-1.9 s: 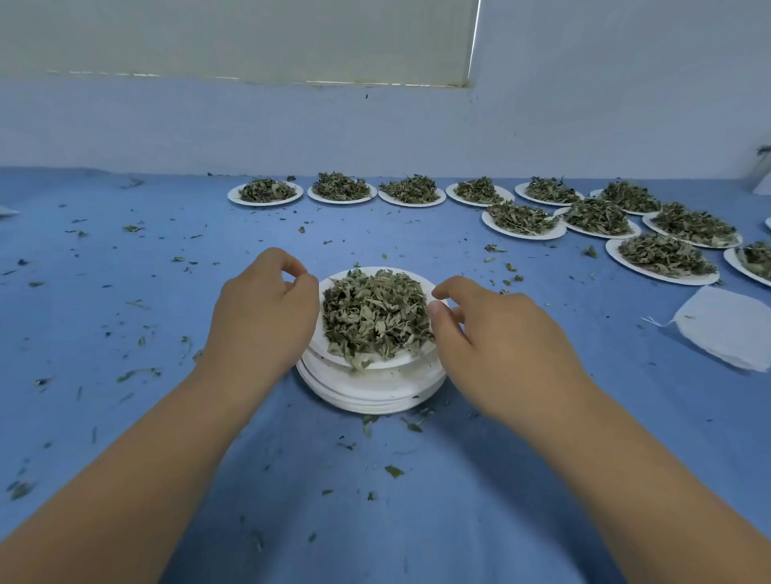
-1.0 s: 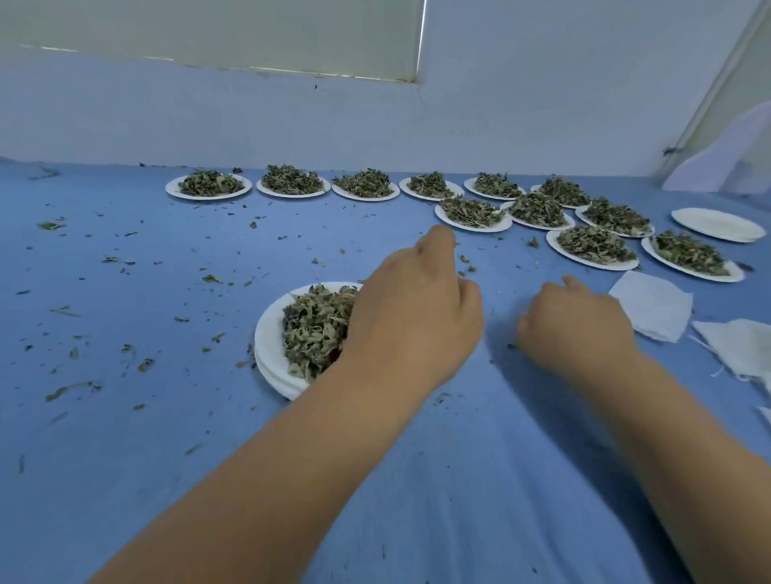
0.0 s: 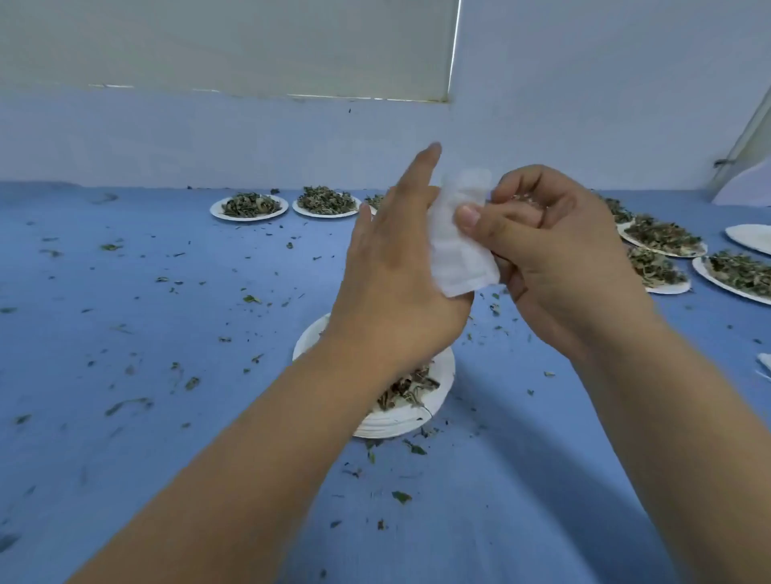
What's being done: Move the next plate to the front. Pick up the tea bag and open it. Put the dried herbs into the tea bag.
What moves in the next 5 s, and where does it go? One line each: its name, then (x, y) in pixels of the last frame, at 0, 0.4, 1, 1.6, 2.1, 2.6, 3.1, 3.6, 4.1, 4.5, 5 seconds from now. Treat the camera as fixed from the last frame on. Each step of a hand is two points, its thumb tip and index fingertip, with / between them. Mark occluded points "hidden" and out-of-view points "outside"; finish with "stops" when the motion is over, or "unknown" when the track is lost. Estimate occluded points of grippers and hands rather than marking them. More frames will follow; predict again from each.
white tea bag: (461, 235) (228, 207) (176, 269) (212, 272) (205, 271) (185, 299) (263, 328) (294, 319) (286, 320) (258, 331) (270, 322)
bunch of dried green herbs: (404, 383) (404, 383) (404, 383) (404, 383) (404, 383) (404, 383) (377, 360) (377, 340) (378, 339) (373, 337) (372, 341)
left hand: (477, 276)/(437, 146) (256, 237)/(254, 201) (273, 307)/(268, 297) (270, 300)/(255, 320) (279, 311)/(269, 301) (290, 315)/(286, 273) (297, 329)/(289, 318) (314, 320)/(312, 301) (326, 330)/(322, 279) (275, 350)/(287, 306) (297, 327)/(276, 322)
right hand: (464, 209)/(496, 192) (302, 162)/(321, 194) (275, 310)/(278, 307) (278, 279)/(286, 282) (257, 328)/(268, 328) (253, 330)/(268, 337) (350, 362)/(337, 337) (347, 313)/(348, 287) (363, 303)/(364, 286) (357, 292)/(359, 274) (355, 325)/(339, 298)

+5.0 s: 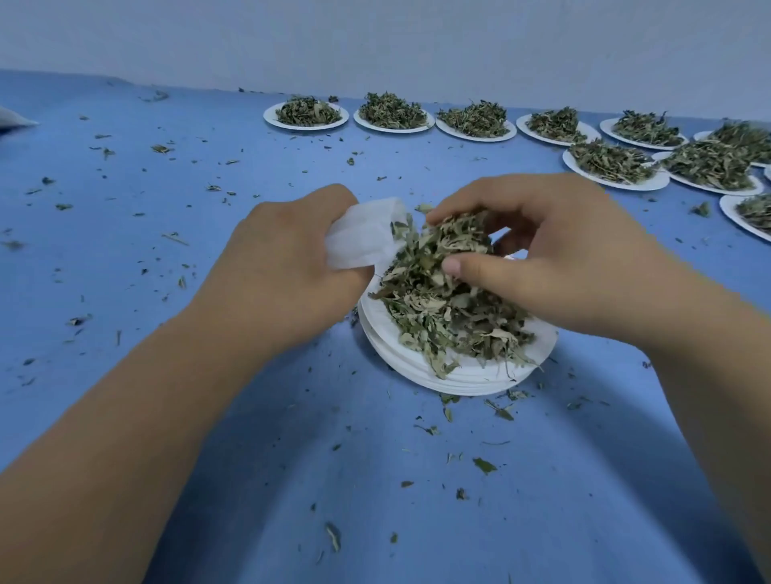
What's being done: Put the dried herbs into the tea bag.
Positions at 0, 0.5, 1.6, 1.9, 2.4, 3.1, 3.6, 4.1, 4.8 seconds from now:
white tea bag: (363, 235) (381, 225) (388, 240) (403, 225) (411, 237) (411, 247) (409, 245) (412, 240) (440, 214)
bunch of dried green herbs: (449, 279) (458, 199) (460, 236) (473, 222) (472, 229) (446, 245) (441, 249) (435, 245) (442, 248)
left hand: (367, 253)/(343, 244) (369, 245)/(333, 250) (376, 256)/(341, 258) (385, 238)/(384, 225) (398, 256)/(390, 251) (402, 242)/(387, 244) (399, 260)/(389, 243) (397, 262)/(391, 249) (425, 229)/(418, 207)
right hand: (443, 257)/(427, 219) (441, 213)/(458, 184) (430, 257)/(422, 237) (437, 241)/(435, 216) (445, 250)/(443, 213) (433, 251)/(440, 232) (422, 230)/(439, 207) (419, 237)/(437, 198) (426, 218)/(442, 215)

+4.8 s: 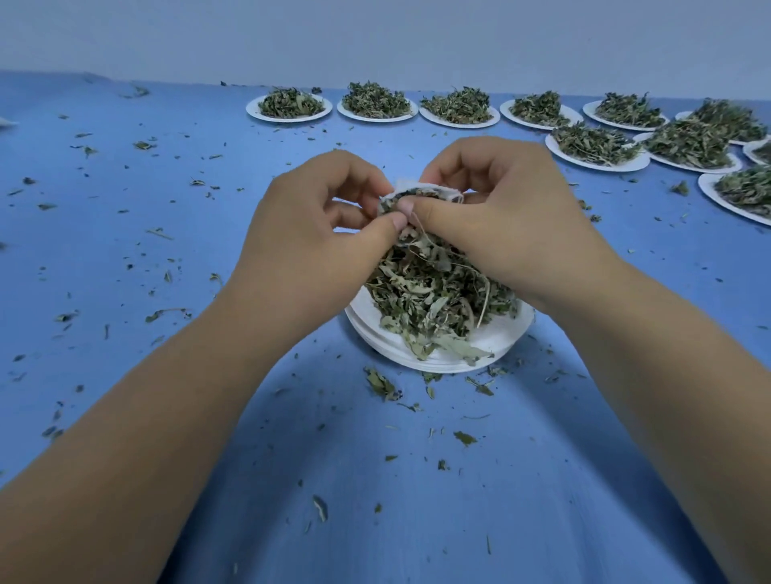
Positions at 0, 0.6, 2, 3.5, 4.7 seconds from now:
white tea bag: (416, 197) (395, 196) (380, 216) (373, 222) (351, 238)
bunch of dried green herbs: (419, 231) (404, 222) (420, 268) (420, 304) (420, 276)
left hand: (401, 214)/(393, 192) (379, 223)/(375, 212) (367, 211)/(364, 192) (360, 193)/(358, 174) (341, 261)/(369, 200)
right hand: (402, 202)/(418, 199) (395, 247)/(398, 208) (397, 257)/(384, 246) (357, 246)/(375, 244) (409, 293)/(392, 254)

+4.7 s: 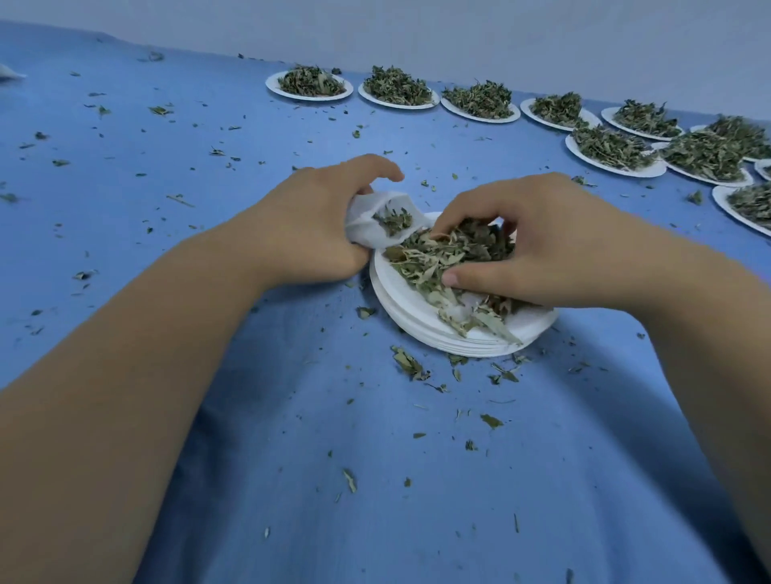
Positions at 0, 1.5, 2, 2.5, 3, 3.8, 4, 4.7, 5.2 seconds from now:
white tea bag: (381, 218) (414, 208) (397, 201) (404, 197) (426, 210) (426, 211) (435, 222) (427, 189) (427, 192)
bunch of dried green herbs: (455, 259) (452, 250) (460, 254) (463, 226) (474, 243) (472, 256) (476, 264) (472, 270) (472, 270)
left hand: (369, 241)/(403, 181) (385, 217)/(388, 199) (380, 204)/(378, 187) (361, 198)/(386, 189) (417, 224)/(407, 220) (408, 225)/(412, 220) (413, 234)/(418, 220) (419, 194)/(427, 158) (410, 185)/(411, 177)
right hand: (444, 274)/(427, 235) (450, 235)/(434, 220) (455, 243)/(443, 232) (458, 198)/(455, 181) (454, 206)/(453, 191) (444, 220)/(438, 210) (447, 223)/(462, 209) (436, 191)/(439, 179) (426, 227)/(420, 204)

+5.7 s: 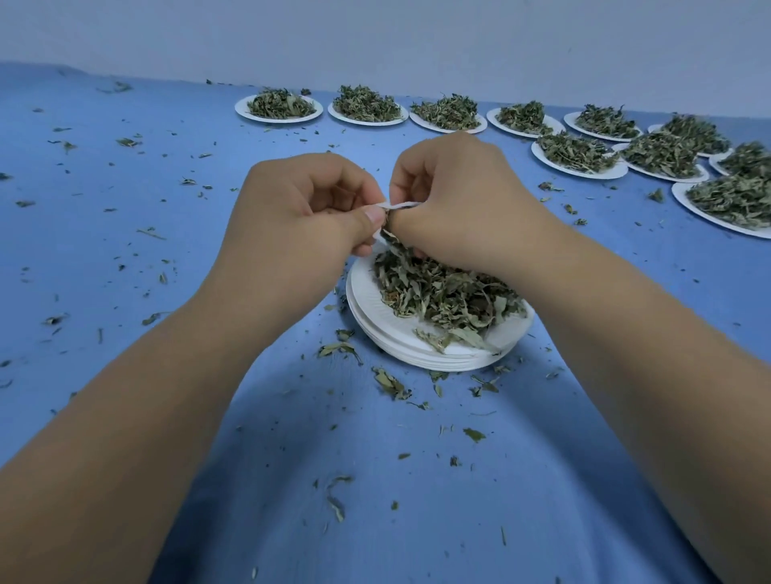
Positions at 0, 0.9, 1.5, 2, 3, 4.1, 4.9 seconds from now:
white tea bag: (388, 219) (382, 223) (373, 234) (343, 252) (386, 235) (381, 229) (396, 218)
bunch of dried green herbs: (446, 290) (446, 290) (425, 279) (427, 257) (455, 236) (432, 232) (444, 230)
left hand: (373, 213)/(383, 208) (359, 205)/(370, 199) (356, 218)/(369, 217) (326, 274)/(367, 216) (363, 246)/(365, 235) (370, 248)/(364, 243) (371, 233)/(378, 225)
right hand: (389, 212)/(403, 215) (381, 218)/(387, 205) (398, 302)/(385, 254) (422, 268)/(403, 245) (412, 249)/(410, 233) (424, 242)/(421, 221) (412, 225)/(422, 212)

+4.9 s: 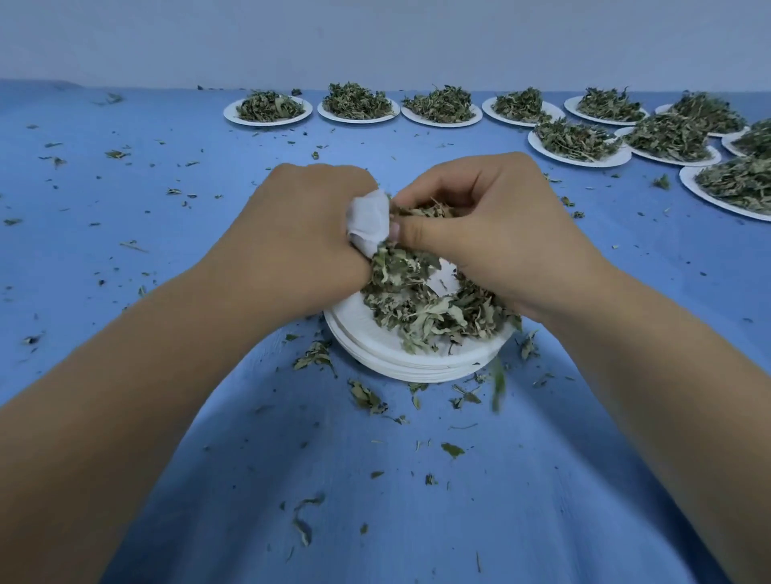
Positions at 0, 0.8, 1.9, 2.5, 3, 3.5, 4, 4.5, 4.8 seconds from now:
white tea bag: (367, 223) (383, 228) (350, 216) (347, 226) (327, 215) (318, 222) (302, 220) (245, 156) (279, 172)
bunch of dried green herbs: (416, 235) (428, 299) (428, 299) (428, 299) (428, 299) (428, 299) (428, 299) (428, 299) (397, 290)
left hand: (345, 240)/(347, 232) (358, 245)/(360, 228) (347, 199)/(359, 196) (335, 231)/(352, 208) (311, 217)/(312, 205) (324, 213)/(303, 206) (343, 294)/(338, 145) (266, 199)/(246, 191) (307, 219)/(289, 209)
right hand: (383, 230)/(392, 216) (388, 223)/(386, 197) (348, 227)/(366, 216) (330, 227)/(338, 220) (335, 226)/(319, 207) (314, 224)/(300, 210) (344, 207)/(347, 203) (385, 257)/(376, 222) (368, 329)/(351, 248)

